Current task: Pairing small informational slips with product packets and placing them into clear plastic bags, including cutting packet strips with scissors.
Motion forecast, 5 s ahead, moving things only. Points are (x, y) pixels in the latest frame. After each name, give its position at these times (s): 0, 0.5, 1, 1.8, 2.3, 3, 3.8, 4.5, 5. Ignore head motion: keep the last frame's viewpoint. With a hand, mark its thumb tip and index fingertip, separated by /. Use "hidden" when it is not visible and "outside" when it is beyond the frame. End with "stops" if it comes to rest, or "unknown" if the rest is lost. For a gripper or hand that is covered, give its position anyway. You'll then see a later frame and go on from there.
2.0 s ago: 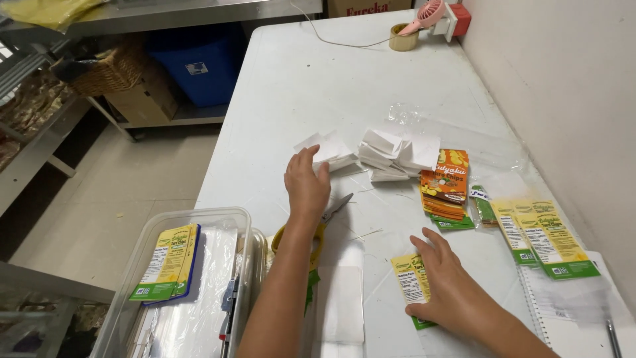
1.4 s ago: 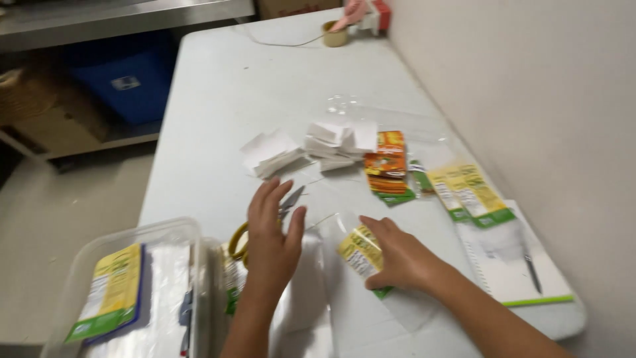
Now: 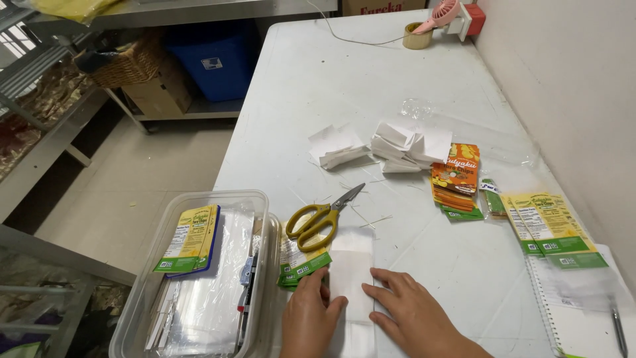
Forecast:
clear bag with white rectangular slip: (351, 285) (354, 283) (353, 282) (377, 281) (412, 277) (440, 276) (434, 281) stops
yellow-green taro chips label: (303, 251) (303, 251) (303, 251) (303, 251) (303, 251) (311, 250) (382, 245) (389, 251) (432, 258)
left hand: (342, 299)/(325, 270) (338, 292)/(335, 286) (337, 295)/(329, 269) (355, 284)/(356, 287) (377, 285)/(374, 298) (306, 273)/(309, 259) (393, 291)/(395, 284) (357, 231)/(356, 223) (404, 229)/(410, 229)
right hand: (372, 315)/(365, 287) (370, 316)/(364, 290) (369, 317)/(365, 288) (389, 288)/(385, 266) (425, 271)/(424, 248) (438, 269)/(434, 242) (392, 243)/(371, 234) (397, 249)/(378, 242) (413, 231)/(413, 227)

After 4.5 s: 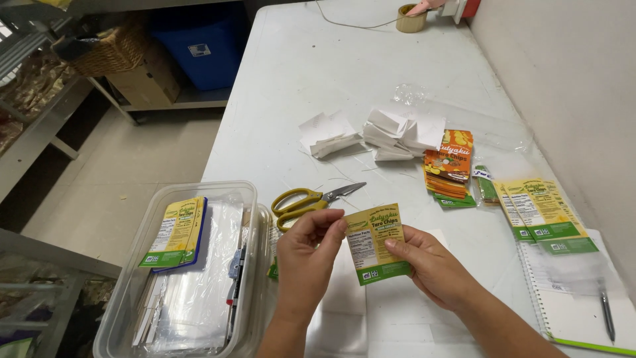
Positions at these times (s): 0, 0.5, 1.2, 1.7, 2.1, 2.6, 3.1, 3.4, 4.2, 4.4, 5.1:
yellow-green taro chips label: (378, 244) (422, 250) (421, 256) (422, 255) (424, 252) (423, 246) stops
left hand: (344, 223)/(344, 215) (393, 220)/(399, 220) (392, 233)/(395, 236) (392, 235)/(396, 236) (395, 235)/(398, 235) (392, 236)/(396, 234) (390, 232)/(392, 231) (390, 232)/(391, 231) (390, 234)/(395, 231) (391, 234)/(395, 230) (391, 231)/(390, 231)
right hand: (387, 241)/(367, 233) (402, 222)/(402, 218) (400, 237)/(402, 238) stops

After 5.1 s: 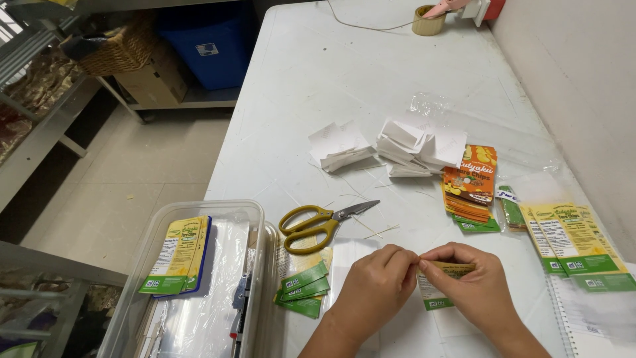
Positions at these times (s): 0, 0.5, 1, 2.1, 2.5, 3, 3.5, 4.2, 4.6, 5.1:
yellow-green taro chips label: (444, 283) (445, 284) (446, 288) (441, 291) (442, 293) (431, 249) (402, 245) (422, 239) (418, 240) (428, 241)
left hand: (411, 262)/(410, 263) (409, 268)/(412, 267) (410, 272)/(415, 271) (408, 274)/(411, 278) (409, 275)/(414, 279) (401, 262)/(406, 265) (413, 272)/(416, 273) (397, 241)/(396, 249) (396, 243)/(385, 227) (401, 254)/(409, 231)
right hand: (423, 265)/(421, 263) (423, 267)/(421, 264) (423, 269)/(423, 269) (416, 275)/(417, 273) (416, 275)/(418, 273) (428, 262)/(465, 233) (421, 268)/(424, 249) (434, 256)/(428, 241) (428, 260)/(421, 239) (435, 272)/(432, 226)

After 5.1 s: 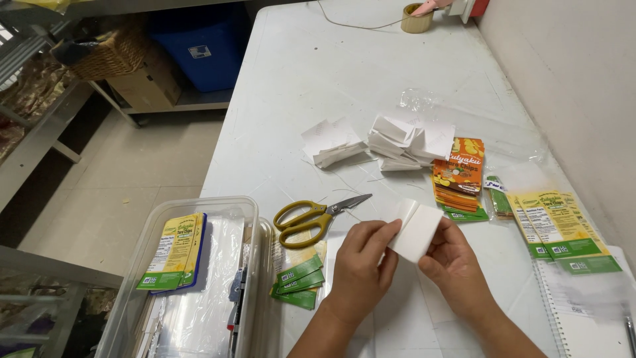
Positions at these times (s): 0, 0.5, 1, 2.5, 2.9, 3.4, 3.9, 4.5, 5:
yellow-green taro chips label: (415, 231) (414, 252) (415, 245) (448, 278) (449, 280) (448, 283) stops
left hand: (389, 244)/(397, 221) (400, 246)/(404, 246) (400, 243)/(390, 241) (429, 303)/(430, 280) (429, 304)/(431, 281) (431, 303)/(426, 269) (431, 303)/(424, 269) (430, 303)/(428, 268) (433, 305)/(424, 273)
right hand: (423, 260)/(420, 217) (423, 245)/(424, 246) (421, 238)/(432, 246) (464, 298)/(462, 275) (464, 300)/(461, 276) (466, 299)/(458, 271) (466, 299)/(457, 269) (461, 292)/(453, 269) (436, 252)/(440, 253)

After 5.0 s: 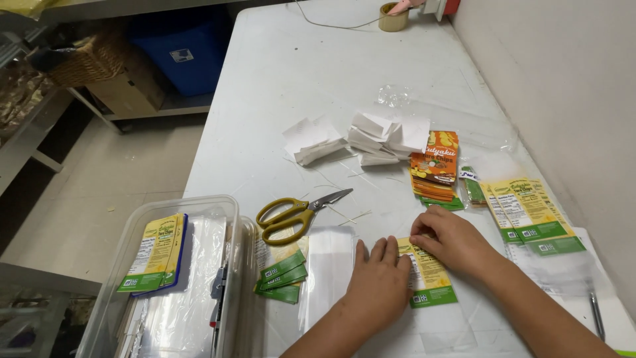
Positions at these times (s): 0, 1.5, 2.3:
yellow-green taro chips label: (425, 271) (406, 262) (417, 271)
left hand: (411, 290)/(402, 260) (430, 316)/(449, 295) (339, 153)/(332, 136)
right hand: (413, 238)/(416, 239) (400, 259)/(398, 250) (405, 292)/(407, 221)

